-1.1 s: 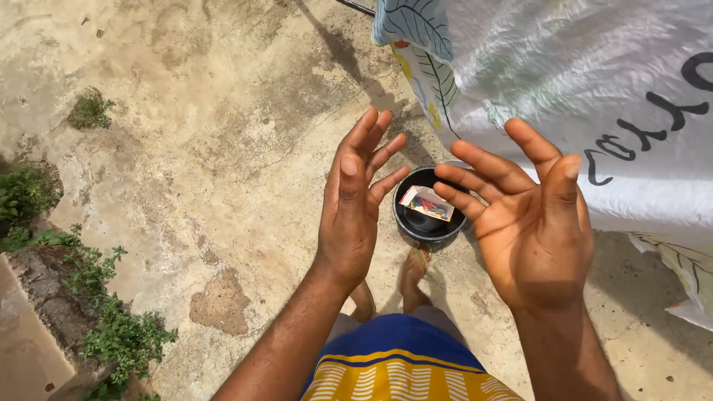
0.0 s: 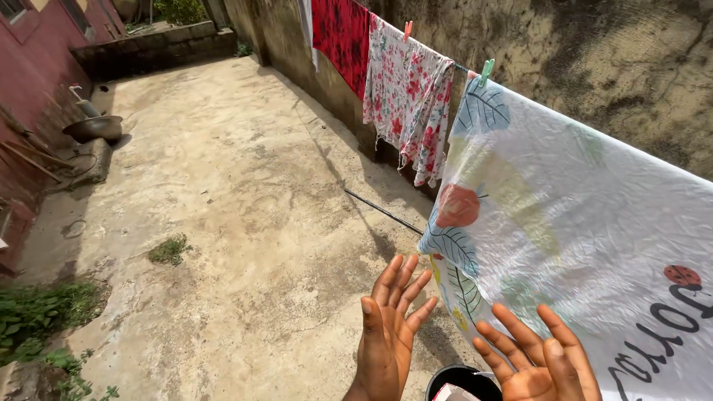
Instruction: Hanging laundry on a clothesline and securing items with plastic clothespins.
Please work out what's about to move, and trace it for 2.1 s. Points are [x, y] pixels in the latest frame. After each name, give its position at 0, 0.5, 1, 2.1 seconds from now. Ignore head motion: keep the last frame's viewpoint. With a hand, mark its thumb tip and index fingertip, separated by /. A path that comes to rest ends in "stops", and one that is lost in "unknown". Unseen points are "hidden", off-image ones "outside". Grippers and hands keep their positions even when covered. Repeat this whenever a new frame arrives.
left hand: [362, 296]/[400, 254] [365, 289]/[407, 255] [455, 277]/[467, 265] [466, 293]/[521, 265]
right hand: [561, 340]/[538, 306] [599, 384]/[548, 338] outside/[602, 398] outside/[707, 371]

